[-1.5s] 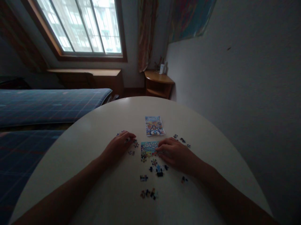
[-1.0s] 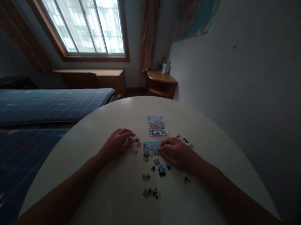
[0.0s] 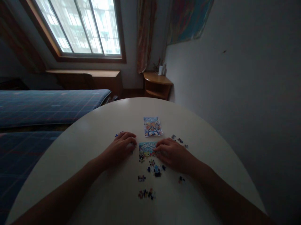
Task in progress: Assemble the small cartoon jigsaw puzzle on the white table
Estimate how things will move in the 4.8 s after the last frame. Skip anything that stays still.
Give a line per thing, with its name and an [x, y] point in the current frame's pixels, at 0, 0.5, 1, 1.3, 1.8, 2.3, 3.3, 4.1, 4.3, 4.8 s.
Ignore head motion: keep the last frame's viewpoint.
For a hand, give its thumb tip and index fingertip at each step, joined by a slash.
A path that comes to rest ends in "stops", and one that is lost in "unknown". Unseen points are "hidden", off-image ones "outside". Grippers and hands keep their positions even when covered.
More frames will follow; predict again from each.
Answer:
left hand: [133, 146]/[136, 146] [134, 147]/[136, 148] [130, 153]/[130, 151] [131, 153]/[129, 154] [126, 153]/[128, 151] [128, 152]/[128, 153] [129, 152]/[127, 154] [126, 143]/[128, 132] [127, 144]/[128, 133] [128, 145]/[132, 134]
right hand: [158, 155]/[154, 152] [158, 155]/[154, 153] [158, 155]/[154, 153] [158, 155]/[153, 152] [157, 155]/[153, 153] [158, 155]/[154, 153] [158, 155]/[154, 153] [169, 143]/[166, 140] [172, 146]/[169, 135] [175, 140]/[170, 138]

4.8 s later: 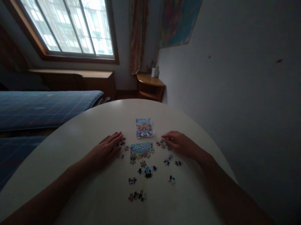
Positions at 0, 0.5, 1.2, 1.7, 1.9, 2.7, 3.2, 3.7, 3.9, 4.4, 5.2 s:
multicolored jigsaw edge piece: [165, 141] [164, 141] [163, 141] [160, 140] [160, 140] [155, 154] [153, 152] stops
left hand: [120, 147]/[123, 136] [127, 162]/[137, 155] [130, 168]/[142, 162] [129, 169]/[141, 163] [129, 169]/[141, 162] [140, 179]/[151, 161] [140, 179]/[151, 162] [140, 179]/[151, 161] [140, 179]/[150, 162] [140, 181]/[150, 161] [140, 179]/[149, 161]
right hand: [166, 140]/[161, 139] [165, 143]/[163, 141] [166, 142]/[165, 142] [163, 141]/[160, 140] [163, 141]/[160, 141] [160, 156]/[158, 155] [156, 156]/[154, 154] [154, 155]/[151, 153] [153, 155]/[151, 155] [155, 160]/[152, 159] [168, 146]/[165, 147]

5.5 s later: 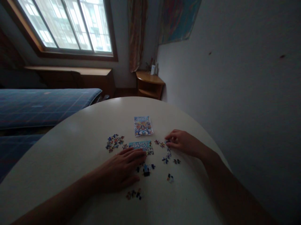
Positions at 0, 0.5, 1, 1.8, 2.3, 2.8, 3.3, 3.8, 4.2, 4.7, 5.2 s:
dark blue jigsaw piece: [177, 161] [177, 161] [177, 161] [177, 161] [177, 161] [177, 161] [177, 161] [177, 161] [177, 161] [175, 161] [171, 161]
left hand: [137, 177]/[147, 160] [137, 177]/[148, 160] [137, 176]/[147, 161] [137, 176]/[148, 160] [137, 177]/[148, 161] [138, 177]/[149, 161] [136, 172]/[147, 160] [135, 166]/[142, 159] [135, 166]/[142, 161] [131, 178]/[133, 173] [128, 176]/[129, 179]
right hand: [167, 143]/[165, 141] [169, 143]/[167, 143] [172, 143]/[171, 143] [172, 145]/[169, 141] [176, 149]/[172, 143] [176, 145]/[175, 145] [175, 146]/[176, 146] [176, 146]/[174, 146] [174, 152]/[172, 151] [178, 165]/[177, 162] [176, 165]/[175, 164]

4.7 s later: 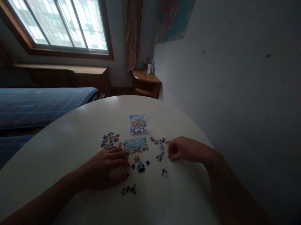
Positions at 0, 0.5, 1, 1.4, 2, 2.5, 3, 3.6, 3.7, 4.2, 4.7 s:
dark blue jigsaw piece: [170, 157] [166, 157] [151, 151] [143, 152] [138, 153] stops
left hand: [126, 175]/[129, 170] [124, 173]/[124, 175] [122, 173]/[124, 176] [126, 171]/[130, 171] [130, 186]/[142, 169] [130, 186]/[141, 169] [133, 184]/[141, 169] [133, 179]/[138, 171] [132, 179]/[138, 171] [132, 178]/[138, 173] [129, 169]/[136, 164]
right hand: [173, 161]/[172, 158] [171, 161]/[170, 160] [154, 151]/[150, 152] [146, 150]/[141, 152] [141, 152]/[137, 153] [141, 151]/[136, 153] [142, 152]/[137, 153] [143, 153]/[137, 153] [143, 153]/[137, 154] [142, 153]/[137, 153] [144, 157]/[141, 153]

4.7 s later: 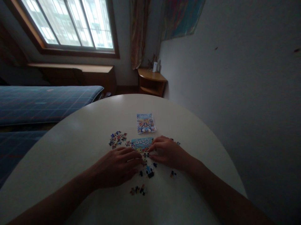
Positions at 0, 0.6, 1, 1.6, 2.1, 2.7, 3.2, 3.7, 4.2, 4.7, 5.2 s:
left hand: [137, 168]/[144, 163] [136, 172]/[148, 161] [137, 174]/[148, 160] [137, 173]/[148, 162] [136, 172]/[147, 162] [133, 168]/[142, 164] [131, 158]/[137, 156] [135, 176]/[147, 166] [136, 172]/[148, 160] [137, 168]/[147, 155] [137, 168]/[147, 156]
right hand: [151, 156]/[148, 153] [152, 156]/[150, 155] [150, 157]/[150, 154] [150, 156]/[150, 155] [162, 148]/[161, 150] [175, 142]/[174, 141] [169, 140]/[170, 140] [165, 146]/[165, 144] [165, 145]/[165, 143] [166, 147]/[165, 141] [166, 148]/[165, 146]

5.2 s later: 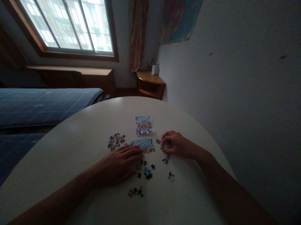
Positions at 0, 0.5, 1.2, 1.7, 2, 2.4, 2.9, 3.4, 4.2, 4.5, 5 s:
pinkish patterned jigsaw piece: [162, 147] [161, 149] [143, 147] [144, 153] stops
left hand: [135, 170]/[146, 158] [135, 170]/[145, 158] [134, 167]/[143, 159] [134, 167]/[144, 159] [133, 167]/[144, 158] [134, 168]/[147, 156] [134, 168]/[146, 157] [134, 167]/[146, 157] [133, 163]/[144, 155] stops
right hand: [164, 150]/[163, 148] [162, 152]/[162, 150] [146, 151]/[140, 143] [146, 157]/[146, 156] [146, 158]/[146, 155] [146, 158]/[146, 155] [147, 155]/[147, 154] [146, 156]/[148, 155] [150, 155]/[147, 153] [146, 163]/[147, 160] [146, 164]/[147, 159]

